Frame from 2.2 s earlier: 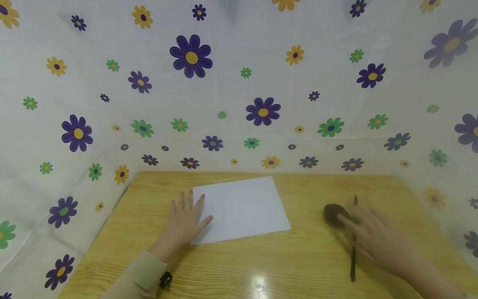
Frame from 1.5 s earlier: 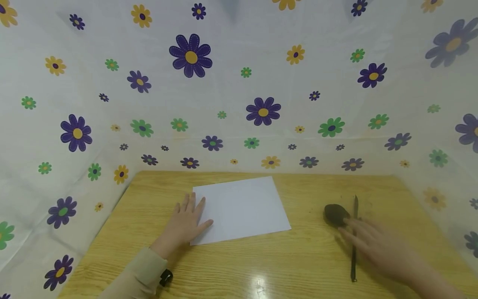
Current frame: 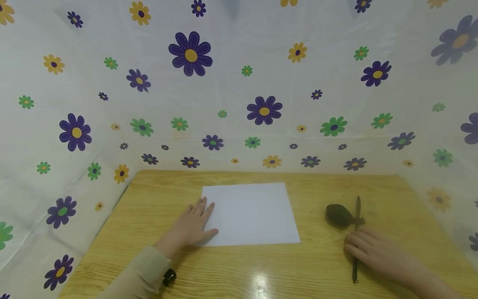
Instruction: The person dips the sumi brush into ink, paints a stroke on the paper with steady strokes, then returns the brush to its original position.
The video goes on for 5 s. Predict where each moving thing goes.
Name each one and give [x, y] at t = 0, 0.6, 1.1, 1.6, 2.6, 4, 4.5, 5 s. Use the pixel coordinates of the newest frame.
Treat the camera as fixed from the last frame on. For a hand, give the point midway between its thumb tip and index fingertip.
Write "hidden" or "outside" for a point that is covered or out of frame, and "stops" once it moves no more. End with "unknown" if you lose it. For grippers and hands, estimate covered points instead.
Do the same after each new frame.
white sheet of paper: [249, 213] [258, 220] [264, 225] stops
dark sumi brush: [356, 238] [356, 238] [356, 238] [356, 238] [357, 231] [376, 213] [393, 212] [400, 213]
left hand: [218, 214] [227, 217] [231, 220] [234, 221] unknown
right hand: [351, 245] [352, 245] [351, 244] [350, 242] [354, 236] [368, 211] [378, 205] [386, 207]

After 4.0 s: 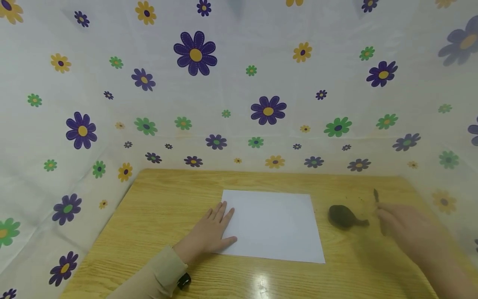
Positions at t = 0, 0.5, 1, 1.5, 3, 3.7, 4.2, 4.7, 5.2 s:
dark sumi brush: [380, 213] [397, 213] [405, 214] [406, 212] [395, 205] [404, 203] [412, 204] stops
right hand: [372, 212] [383, 206] [391, 208] [394, 204] [387, 205] [397, 202] stops

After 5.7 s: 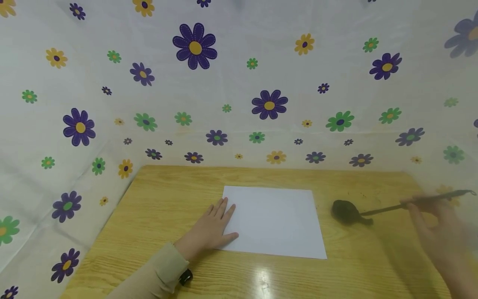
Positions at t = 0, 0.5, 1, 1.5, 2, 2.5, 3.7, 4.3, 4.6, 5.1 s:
dark sumi brush: [415, 203] [424, 202] [417, 196] [384, 192] [354, 182] [327, 180] [289, 185] [283, 191] stops
right hand: [402, 202] [412, 200] [404, 194] [373, 189] [348, 181] [325, 176] [288, 183] [283, 188] stops

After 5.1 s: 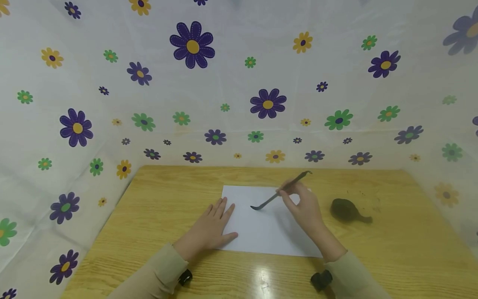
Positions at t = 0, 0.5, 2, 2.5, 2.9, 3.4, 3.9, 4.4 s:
dark sumi brush: [282, 190] [284, 190] [312, 191] [317, 193] [317, 194] [315, 192] [314, 191] [325, 186]
right hand: [281, 188] [283, 188] [309, 189] [312, 191] [313, 192] [312, 191] [313, 188] [323, 183]

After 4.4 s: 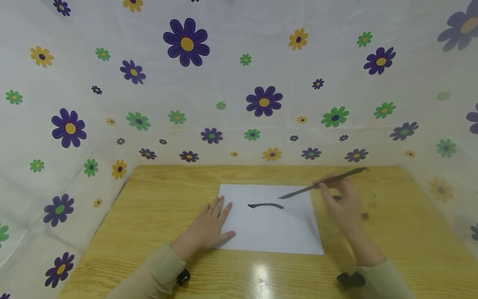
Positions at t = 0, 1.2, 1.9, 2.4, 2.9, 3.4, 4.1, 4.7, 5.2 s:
dark sumi brush: [322, 184] [354, 173] [369, 186] [367, 193] [367, 205] [366, 214] [362, 221] [359, 225] [357, 227]
right hand: [319, 181] [345, 170] [359, 182] [360, 190] [366, 202] [369, 216] [360, 227] [357, 229] [356, 229]

